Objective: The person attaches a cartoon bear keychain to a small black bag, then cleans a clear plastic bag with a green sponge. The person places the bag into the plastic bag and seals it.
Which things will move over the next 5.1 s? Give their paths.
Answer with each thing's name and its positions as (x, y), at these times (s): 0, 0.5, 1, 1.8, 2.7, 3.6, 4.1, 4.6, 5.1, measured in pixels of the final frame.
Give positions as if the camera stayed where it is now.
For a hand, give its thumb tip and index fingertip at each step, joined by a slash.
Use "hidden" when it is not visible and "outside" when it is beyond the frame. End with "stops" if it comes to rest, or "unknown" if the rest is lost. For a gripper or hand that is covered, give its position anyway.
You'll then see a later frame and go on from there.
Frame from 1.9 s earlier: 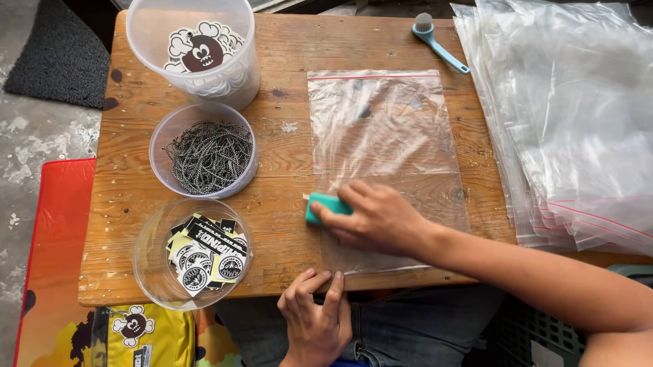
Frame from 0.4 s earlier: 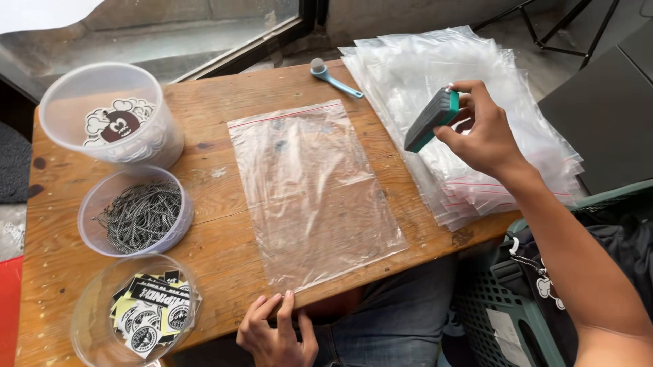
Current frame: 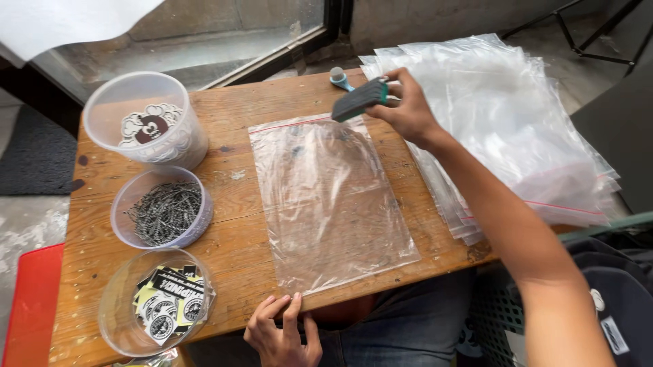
green scrub brush with dark bristles: (359, 100) (291, 77) (301, 92) stops
clear plastic zip bag: (329, 201) (329, 201) (329, 201) (329, 224) (339, 215) (337, 214) (338, 207) (336, 188) (336, 187)
left hand: (306, 312)/(299, 296) (309, 316)/(299, 297) (301, 314)/(298, 297) (299, 323)/(300, 325) (284, 268)/(261, 247) (313, 285)/(306, 256) (317, 303)/(317, 273) (325, 278)/(326, 258) (336, 270)/(330, 272)
right hand: (367, 110)/(383, 83) (303, 83)/(312, 65) (315, 120)/(317, 102) (400, 289)/(399, 291) (335, 101)/(333, 85) (336, 93)/(333, 78) (361, 116)/(359, 99) (378, 263)/(379, 247) (382, 252)/(383, 252)

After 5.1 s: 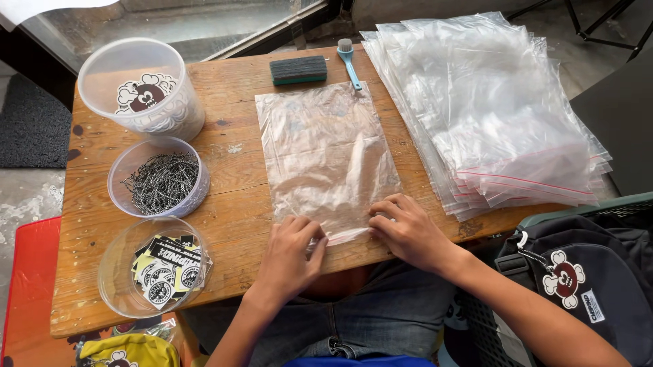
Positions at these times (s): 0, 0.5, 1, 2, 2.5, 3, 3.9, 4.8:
small black bag with cartoon keychain: (587, 285) (587, 285) (587, 285) (587, 285) outside outside (385, 245) (437, 242)
left hand: (326, 242)/(321, 244) (337, 232)/(335, 235) (296, 245)/(298, 237) (526, 290)/(518, 264) (568, 282)/(560, 234) (528, 250)/(516, 214) (315, 230)/(299, 200) (318, 253)/(313, 241)
right hand: (371, 226)/(373, 226) (356, 226)/(366, 223) (423, 207)/(405, 191) outside (635, 346)/outside outside (446, 303)/(436, 288) (488, 317)/(507, 338)

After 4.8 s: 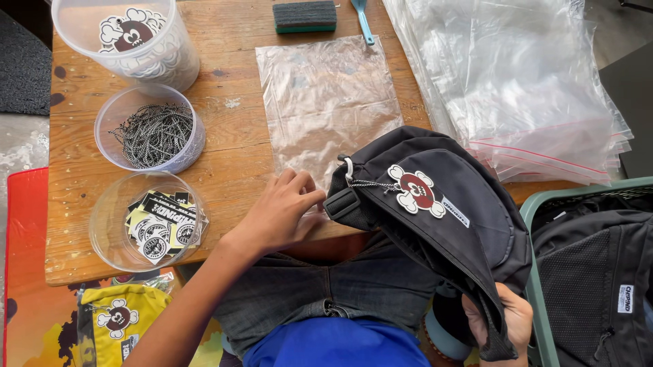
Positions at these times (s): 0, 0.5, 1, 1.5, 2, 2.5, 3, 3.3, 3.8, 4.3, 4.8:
clear plastic zip bag: (329, 117) (330, 114) (336, 113) (337, 106) (339, 105) (344, 106) (341, 106) (340, 107) (331, 99) (328, 99) (326, 108)
small black bag with cartoon keychain: (449, 214) (451, 214) (435, 253) (432, 247) (437, 242) (441, 235) (438, 226) (437, 217) (414, 214) (396, 227) (396, 226)
left hand: (322, 218)/(317, 206) (324, 214)/(321, 211) (321, 177)/(319, 178) (329, 172)/(329, 169) (334, 173)/(333, 172) (321, 195)/(321, 192) (318, 199)/(317, 202) (325, 197)/(321, 197) (326, 205)/(330, 196) (322, 193)/(321, 171) (331, 208)/(339, 189)
right hand: (486, 289)/(502, 310) (491, 290)/(504, 307) (499, 314)/(492, 323) (496, 312)/(489, 319) (487, 304)/(481, 307) (473, 293)/(456, 289) (470, 288)/(455, 276) (465, 285)/(453, 294) (437, 274)/(423, 256) (459, 270)/(435, 245) (433, 267)/(447, 238)

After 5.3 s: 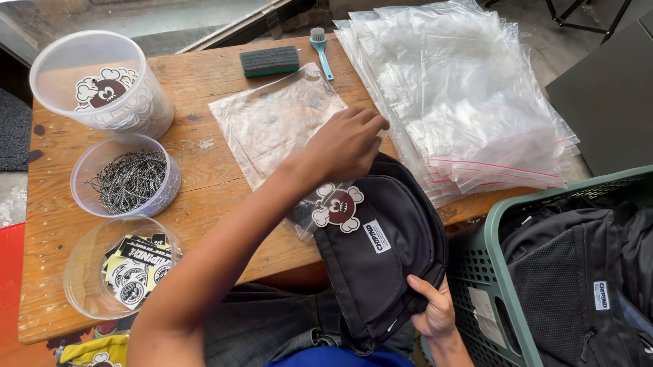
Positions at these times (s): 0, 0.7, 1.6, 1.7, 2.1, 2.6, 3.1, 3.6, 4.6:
clear plastic zip bag: (286, 138) (318, 134) (303, 145) (297, 145) (302, 159) (307, 167) (304, 167) (295, 168) (286, 170)
small black bag with cartoon keychain: (375, 245) (373, 243) (365, 236) (361, 239) (342, 223) (333, 199) (316, 184) (305, 177) (297, 172)
left hand: (380, 141)/(385, 132) (410, 164)/(398, 171) (293, 198)/(297, 199) (297, 196)/(300, 194) (324, 215)/(319, 211) (318, 232)/(319, 223) (317, 239)/(317, 233) (314, 238)/(309, 246) (273, 263)/(270, 270)
right hand: (411, 277)/(416, 247) (412, 262)/(414, 235) (410, 269)/(394, 258) (406, 270)/(397, 253) (397, 245)/(380, 240) (387, 225)/(379, 210) (361, 227)/(368, 209) (341, 236)/(355, 205) (330, 230)/(345, 203)

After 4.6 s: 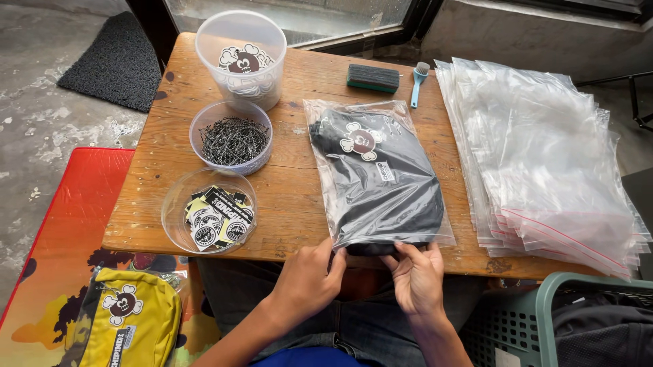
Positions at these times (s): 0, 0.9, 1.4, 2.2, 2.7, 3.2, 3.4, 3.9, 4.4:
small black bag with cartoon keychain: (380, 180) (377, 174) (374, 173) (371, 176) (371, 177) (374, 174) (375, 175) (367, 169) (367, 169)
left hand: (342, 253)/(335, 259) (332, 258)/(320, 252) (319, 256)/(323, 240) (314, 253)/(314, 242) (322, 254)/(315, 230) (338, 251)/(343, 234) (337, 250)/(343, 235) (286, 260)/(285, 247) (191, 256)/(170, 238)
right hand: (397, 242)/(416, 222) (391, 230)/(408, 208) (391, 231)/(407, 210) (391, 229)/(398, 212) (420, 265)/(431, 263) (428, 248)/(423, 237) (436, 249)/(427, 242) (374, 229)/(376, 210) (226, 222)/(226, 212)

